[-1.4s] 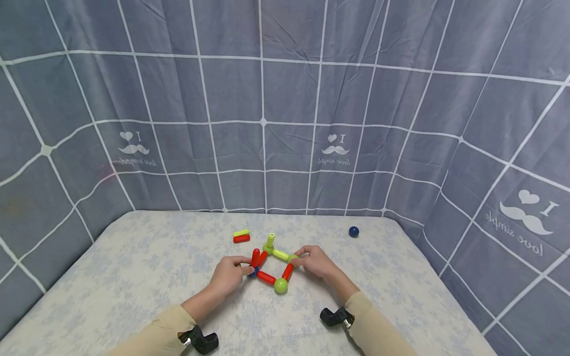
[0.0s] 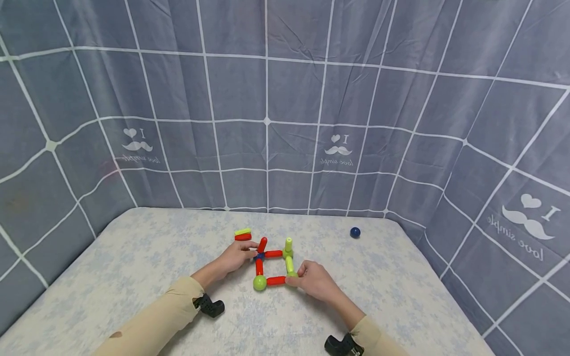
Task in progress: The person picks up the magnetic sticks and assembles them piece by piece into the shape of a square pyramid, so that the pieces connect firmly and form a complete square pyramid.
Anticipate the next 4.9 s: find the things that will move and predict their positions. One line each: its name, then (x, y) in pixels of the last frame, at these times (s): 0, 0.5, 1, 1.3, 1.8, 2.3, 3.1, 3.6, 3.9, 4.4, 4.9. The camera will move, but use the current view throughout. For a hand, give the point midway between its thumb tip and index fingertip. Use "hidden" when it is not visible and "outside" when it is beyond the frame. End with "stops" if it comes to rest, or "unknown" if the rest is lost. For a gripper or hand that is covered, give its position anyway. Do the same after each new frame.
left hand: (255, 252) (256, 252) (256, 252) (255, 250) (245, 240) (242, 237) (241, 241) (241, 245) stops
right hand: (289, 281) (293, 258) (285, 249) stops

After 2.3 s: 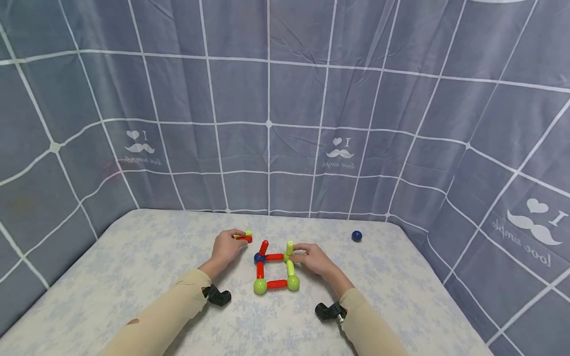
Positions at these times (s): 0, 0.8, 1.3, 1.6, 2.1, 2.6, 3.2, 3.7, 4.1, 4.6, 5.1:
red magnetic stick: (245, 239) (246, 240) (248, 242) (249, 243) (247, 243) (246, 246) (252, 256) (263, 263) (266, 267) stops
left hand: (242, 240) (242, 244) (242, 248) (243, 247) (243, 246) (242, 249) (248, 258) (259, 265) (263, 268) stops

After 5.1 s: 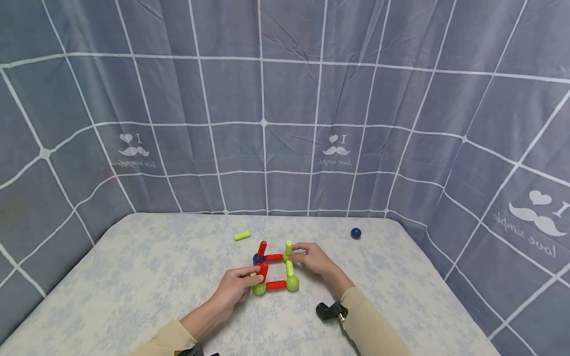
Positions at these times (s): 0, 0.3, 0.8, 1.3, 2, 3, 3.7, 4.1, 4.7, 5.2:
red magnetic stick: (262, 248) (262, 248) (264, 246) (272, 241) (284, 243) (289, 247) stops
red magnetic stick: (264, 271) (260, 271) (259, 269) (254, 258) (257, 249) stops
lime green magnetic stick: (289, 248) (289, 248) (290, 248) (294, 254) (294, 264) (291, 269) stops
left hand: (260, 273) (258, 274) (255, 279) (247, 266) (250, 254) (255, 252) (254, 251) (251, 246) (242, 234) (239, 237)
right hand: (285, 255) (285, 255) (285, 254) (290, 264) (292, 276) (296, 271) (284, 255) stops

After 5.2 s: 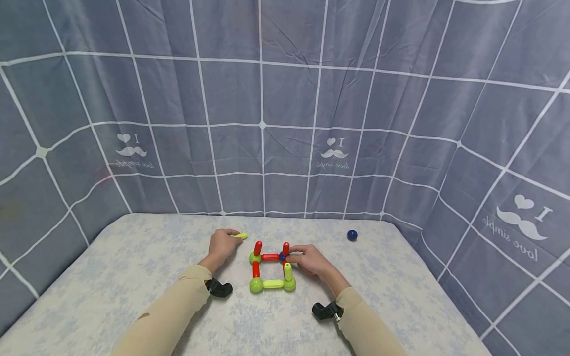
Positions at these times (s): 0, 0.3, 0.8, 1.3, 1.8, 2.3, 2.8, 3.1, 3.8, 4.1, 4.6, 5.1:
lime green magnetic stick: (240, 235) (240, 236) (244, 239) (243, 242) (243, 238) (243, 246) (251, 258) (259, 262) (262, 267) stops
left hand: (236, 238) (236, 240) (239, 244) (238, 247) (239, 241) (241, 247) (249, 260) (257, 263) (259, 268) stops
right hand: (282, 256) (281, 257) (282, 257) (282, 256) (282, 257) (282, 256) (282, 256) (282, 256) (282, 256) (282, 256) (292, 265) (283, 275)

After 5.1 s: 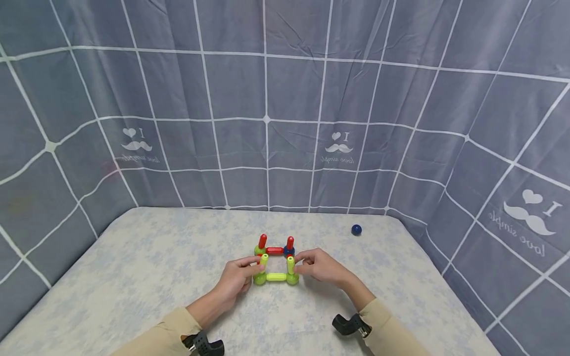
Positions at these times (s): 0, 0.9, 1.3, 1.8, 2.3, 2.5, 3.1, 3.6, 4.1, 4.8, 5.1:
left hand: (260, 263) (265, 261) (266, 261) (266, 262) (260, 255) (259, 248) (260, 240) (266, 246) (266, 248) (262, 251) (266, 259)
right hand: (288, 269) (283, 265) (283, 266) (283, 266) (293, 253) (291, 245) (286, 244) (282, 247) (280, 250) (285, 250) (282, 263)

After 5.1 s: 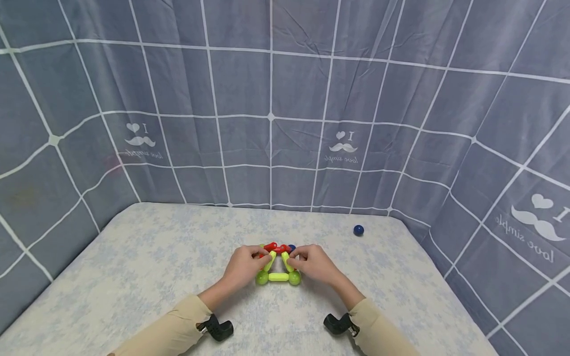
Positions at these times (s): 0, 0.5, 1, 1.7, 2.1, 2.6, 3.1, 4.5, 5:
left hand: (268, 258) (266, 246) (268, 248) (261, 254) (262, 270) (264, 273) stops
right hand: (284, 263) (286, 249) (281, 249) (289, 245) (307, 239) (333, 232) (351, 223) (358, 231) (359, 231)

